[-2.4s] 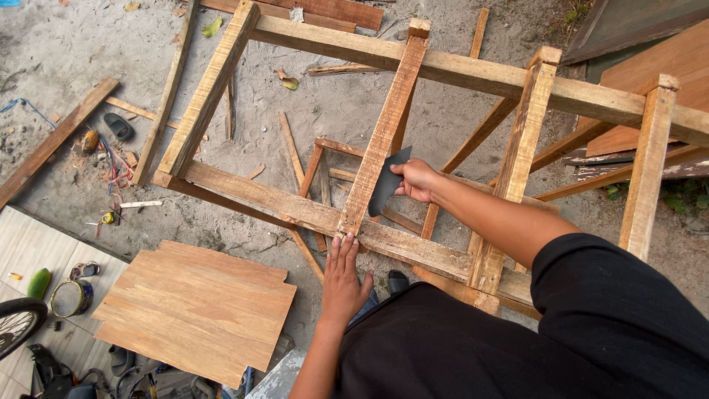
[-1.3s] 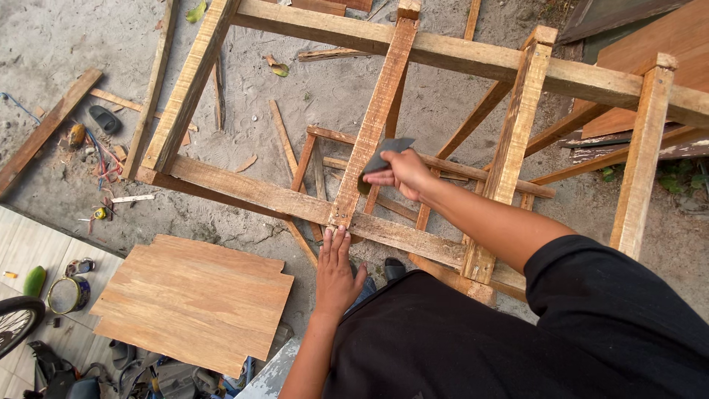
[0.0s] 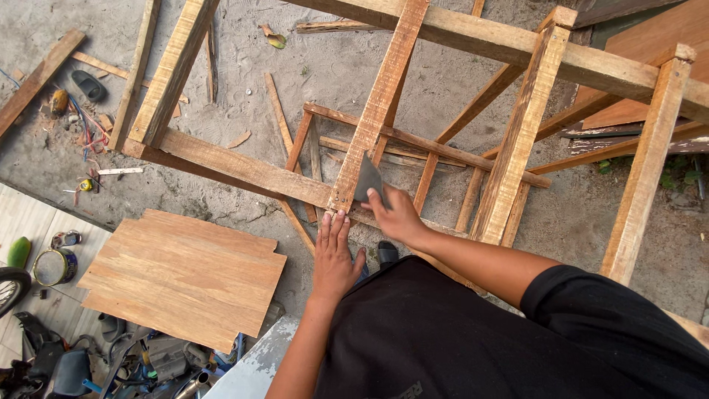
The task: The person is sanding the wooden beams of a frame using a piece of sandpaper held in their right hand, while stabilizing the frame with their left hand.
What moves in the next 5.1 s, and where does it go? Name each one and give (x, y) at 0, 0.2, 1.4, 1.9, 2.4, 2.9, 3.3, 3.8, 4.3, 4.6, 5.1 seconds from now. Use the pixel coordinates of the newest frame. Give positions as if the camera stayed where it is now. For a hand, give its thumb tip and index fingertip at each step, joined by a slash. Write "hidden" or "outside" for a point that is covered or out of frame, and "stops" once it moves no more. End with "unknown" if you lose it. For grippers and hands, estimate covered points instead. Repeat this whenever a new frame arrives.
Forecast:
piece of sandpaper, dark grey with yellow-green back: (369, 181) (357, 196) (360, 186) (378, 164) (374, 161) (360, 178) (361, 176) (378, 144) (365, 147) (422, 93) (396, 123)
right hand: (369, 191)/(364, 194) (365, 200)/(362, 202) (377, 195)/(352, 182) (387, 197)/(364, 187) (377, 192)/(359, 190) (368, 204)/(349, 198) (374, 197)/(351, 188) (384, 184)/(363, 164) (379, 163)/(355, 150) (416, 103)/(413, 95) (402, 112)/(396, 110)

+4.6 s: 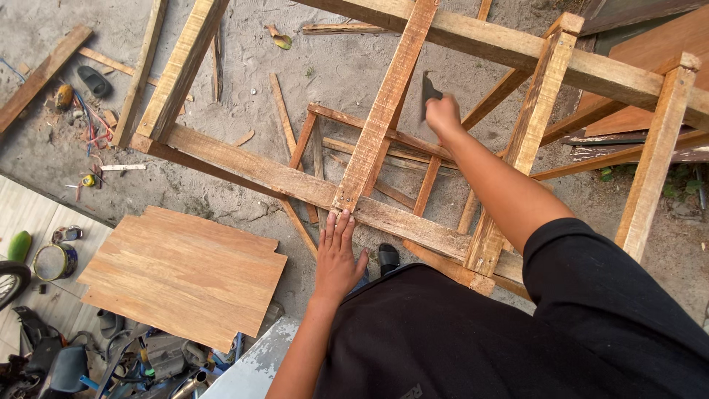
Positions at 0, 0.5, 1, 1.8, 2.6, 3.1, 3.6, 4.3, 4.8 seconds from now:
piece of sandpaper, dark grey with yellow-green back: (428, 95) (401, 125) (365, 175) (331, 188) (326, 159) (322, 181) (315, 190) (287, 199) (228, 189)
left hand: (366, 249)/(351, 217) (365, 253)/(349, 220) (363, 262)/(357, 228) (296, 251)/(299, 224) (303, 232)/(289, 197) (298, 226)/(289, 204) (289, 214)/(285, 200) (170, 178)/(173, 160) (168, 189)/(183, 166)
right hand: (421, 106)/(418, 97) (407, 113)/(401, 112) (374, 189)/(358, 180) (349, 195)/(333, 182) (329, 198)/(323, 188) (337, 191)/(324, 188) (330, 207)/(317, 201) (263, 223)/(281, 192) (228, 212)/(226, 183)

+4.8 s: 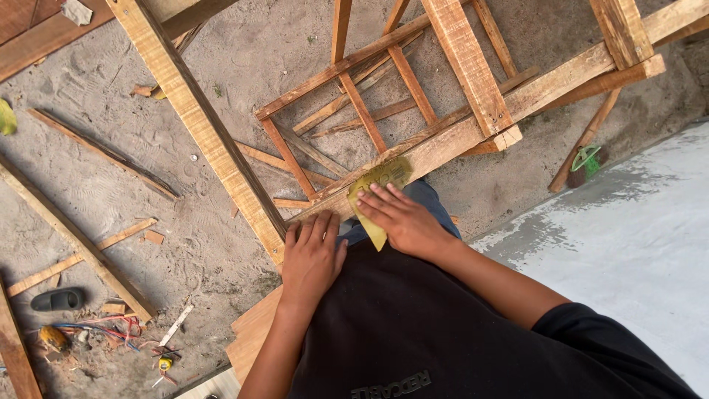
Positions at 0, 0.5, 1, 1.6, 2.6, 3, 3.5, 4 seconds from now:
piece of sandpaper, dark grey with yellow-green back: (378, 192) (396, 171) (420, 147) (403, 166) (373, 206) (339, 220) (362, 196) (314, 209)
left hand: (346, 241)/(334, 213) (346, 235)/(336, 205) (342, 226)/(335, 197) (347, 232)/(342, 210) (279, 278)/(277, 259) (276, 282)/(276, 259) stops
right hand: (397, 207)/(373, 190) (414, 195)/(392, 170) (436, 173)/(414, 148) (399, 195)/(376, 175) (363, 235)/(353, 213) (353, 241)/(332, 224) (353, 225)/(332, 211) (335, 222)/(311, 214)

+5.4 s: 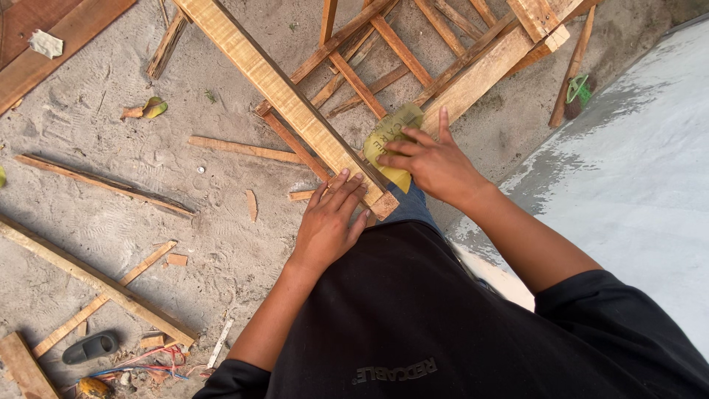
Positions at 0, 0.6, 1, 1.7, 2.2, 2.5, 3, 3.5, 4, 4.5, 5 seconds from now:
piece of sandpaper, dark grey with yellow-green back: (392, 143) (389, 149) (400, 149) (497, 115) (512, 112) (474, 122) (529, 124) (480, 125) (471, 127) (492, 123) (409, 139)
left hand: (368, 213)/(364, 190) (364, 214)/(360, 190) (361, 217)/(357, 191) (365, 219)/(360, 193) (365, 220)/(361, 194) (363, 220)/(360, 194) (366, 228)/(363, 200) (363, 229)/(361, 201) (366, 226)/(362, 198) (363, 218)/(365, 193) (351, 212)/(361, 190)
right hand: (414, 164)/(385, 155) (408, 165)/(378, 160) (422, 176)/(394, 167) (490, 139)/(489, 123) (520, 117)/(507, 124) (482, 122)/(477, 116) (546, 129)/(536, 127) (483, 116)/(479, 105) (472, 116)/(459, 117) (488, 115)/(478, 112) (421, 175)/(405, 148)

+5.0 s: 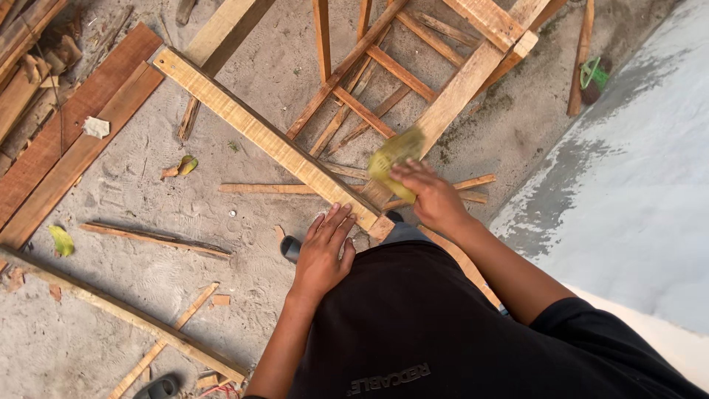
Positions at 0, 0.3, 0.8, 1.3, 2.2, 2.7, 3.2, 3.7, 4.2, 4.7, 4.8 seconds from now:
piece of sandpaper, dark grey with yellow-green back: (395, 161) (352, 205) (296, 216) (341, 217) (334, 197) (316, 176) (222, 125) (187, 92) (185, 106) (200, 105) (194, 107)
left hand: (348, 239)/(353, 217) (261, 261)/(267, 241) (213, 246)/(221, 224) (230, 201)/(234, 164) (213, 155)/(208, 121) (181, 120)/(181, 98) (163, 104)/(163, 88) (159, 101)/(156, 75) (156, 100)/(157, 79) stops
right hand: (413, 193)/(392, 170) (351, 236)/(335, 215) (312, 248)/(297, 224) (321, 237)/(318, 213) (316, 220)/(313, 188) (302, 199)/(300, 173) (217, 158)/(207, 129) (180, 122)/(175, 94) (175, 145)/(168, 112) (184, 128)/(186, 105) (176, 131)/(172, 107)

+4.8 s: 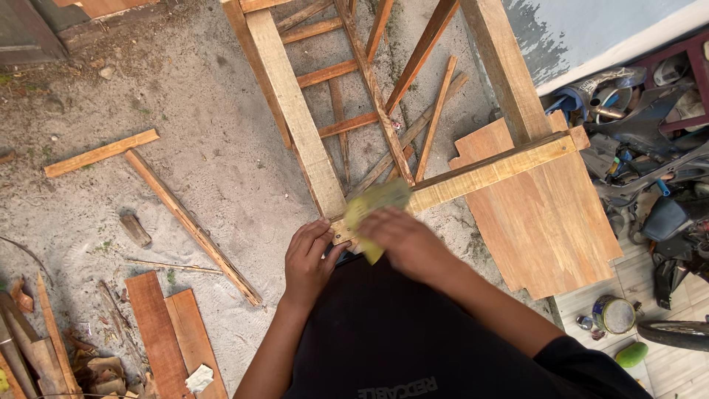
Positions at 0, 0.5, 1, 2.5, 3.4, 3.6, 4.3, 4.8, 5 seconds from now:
piece of sandpaper, dark grey with yellow-green back: (374, 211) (375, 229) (368, 240) (481, 182) (567, 147) (483, 186) (569, 135) (529, 137) (433, 171)
left hand: (346, 246)/(333, 232) (345, 247)/(331, 234) (346, 248)/(330, 237) (404, 230)/(395, 214) (400, 231)/(385, 213) (405, 232)/(387, 212) (408, 232)/(392, 211) (392, 238)/(378, 218) (360, 239)/(349, 223)
right hand: (386, 239)/(365, 230) (401, 247)/(369, 247) (397, 248)/(371, 244) (483, 211)/(466, 200) (542, 170)/(528, 159) (494, 210)/(473, 204) (550, 146)/(531, 142) (506, 156)/(490, 152) (434, 192)/(411, 191)

